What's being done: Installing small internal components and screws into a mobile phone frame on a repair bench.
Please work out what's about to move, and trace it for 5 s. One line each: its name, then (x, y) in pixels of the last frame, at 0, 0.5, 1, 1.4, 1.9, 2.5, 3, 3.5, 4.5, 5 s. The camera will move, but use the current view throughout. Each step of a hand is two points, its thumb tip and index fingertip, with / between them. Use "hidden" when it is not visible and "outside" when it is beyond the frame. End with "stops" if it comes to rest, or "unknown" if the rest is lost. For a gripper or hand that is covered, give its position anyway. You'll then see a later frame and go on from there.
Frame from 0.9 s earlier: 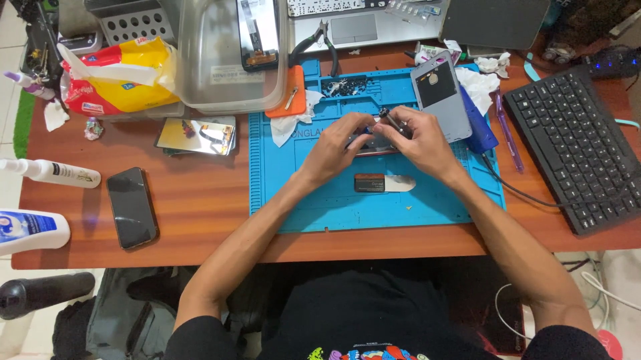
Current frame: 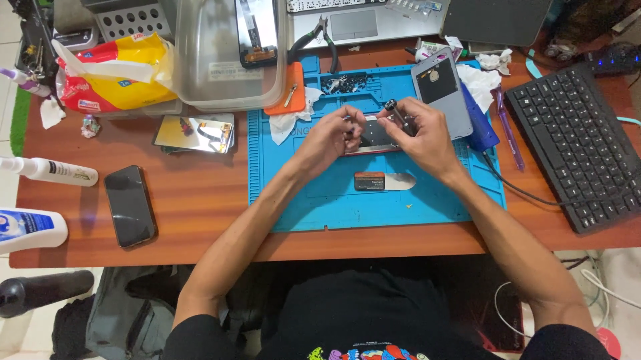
precision screwdriver with black cap: (398, 116) (391, 131) (394, 124) (395, 119) (405, 115) (410, 100) (410, 101) (411, 98) (402, 108) (377, 116)
opened red phone frame: (376, 135) (376, 135) (376, 135) (376, 135) (376, 135) (376, 135) (376, 135) (376, 135) (378, 133) (389, 137)
left hand: (351, 126)/(363, 117) (367, 128)/(377, 124) (372, 127)/(377, 124) (370, 126)/(371, 122) (364, 125)/(364, 118) (361, 118)/(366, 115) (360, 118)/(365, 118) (364, 121)/(367, 106) (349, 159)/(341, 119) (354, 161)/(352, 120)
right hand: (382, 120)/(380, 116) (378, 128)/(378, 124) (379, 126)/(388, 123) (378, 123)/(385, 117) (397, 111)/(391, 104) (415, 96)/(423, 94) (415, 97)/(422, 94) (416, 95)/(424, 83) (406, 105)/(428, 89) (381, 118)/(394, 103)

